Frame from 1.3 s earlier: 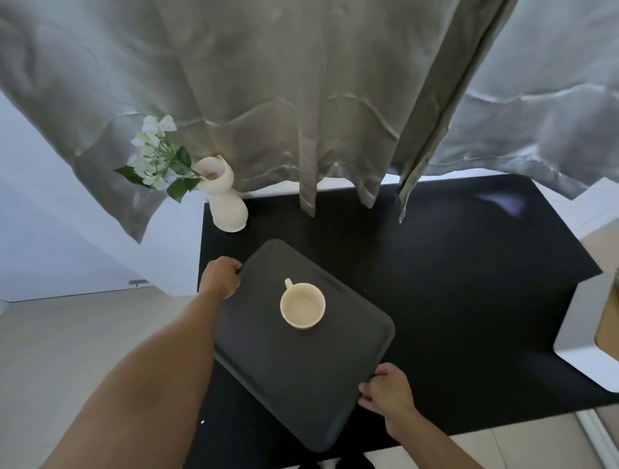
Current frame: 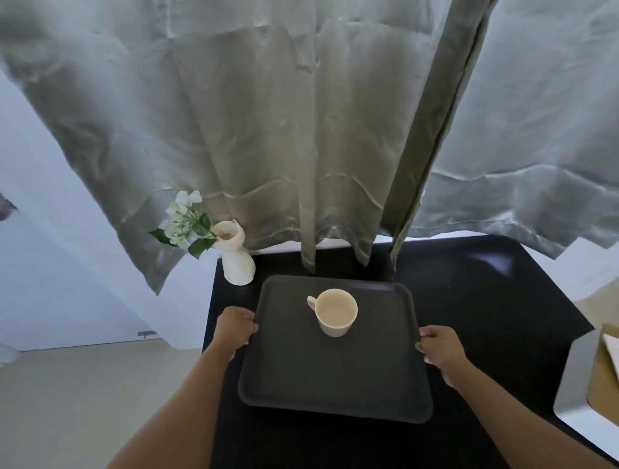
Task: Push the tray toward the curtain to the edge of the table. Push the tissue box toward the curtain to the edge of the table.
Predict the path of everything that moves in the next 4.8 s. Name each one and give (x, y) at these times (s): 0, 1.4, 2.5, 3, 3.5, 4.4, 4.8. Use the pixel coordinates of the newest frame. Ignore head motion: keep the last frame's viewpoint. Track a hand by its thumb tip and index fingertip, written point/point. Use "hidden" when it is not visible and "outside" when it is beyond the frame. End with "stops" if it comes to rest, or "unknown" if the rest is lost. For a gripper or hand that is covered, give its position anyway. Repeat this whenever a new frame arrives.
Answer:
dark gray tray: (336, 346) (345, 293) stops
cream cup: (336, 312) (338, 269) stops
left hand: (254, 329)/(256, 322) (276, 292)/(274, 287) (275, 285)/(274, 286) (300, 289)/(291, 290) (377, 320)/(356, 311) (592, 409)/(542, 386) outside/(583, 401)
right hand: (420, 347)/(412, 338) (404, 278)/(398, 274) (402, 276)/(397, 274) (403, 271)/(405, 261) (461, 292)/(465, 279) outside outside

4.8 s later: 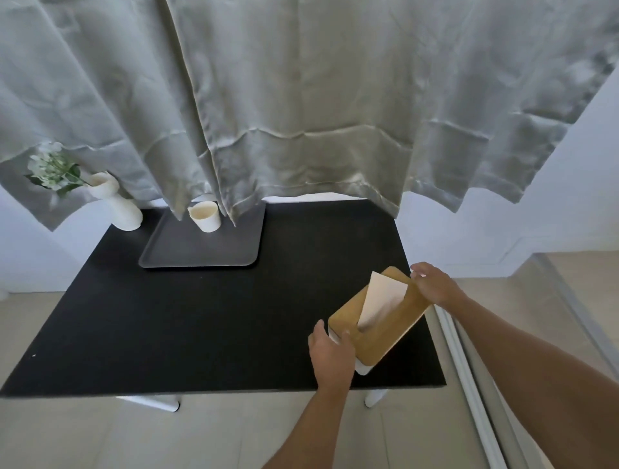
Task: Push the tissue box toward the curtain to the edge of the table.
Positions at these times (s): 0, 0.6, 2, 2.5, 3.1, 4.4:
white tissue box with wooden lid: (379, 317) (378, 318) (295, 231) (296, 209) (294, 196) (295, 195)
left hand: (344, 330)/(318, 318) (350, 334)/(326, 321) (255, 229)/(254, 215) (260, 209)/(266, 199) (261, 195)/(269, 186) (266, 191)/(260, 184)
right hand: (414, 271)/(411, 267) (405, 277)/(400, 272) (336, 225)/(338, 215) (331, 202)/(332, 193) (325, 192)/(326, 187) (323, 191)/(326, 184)

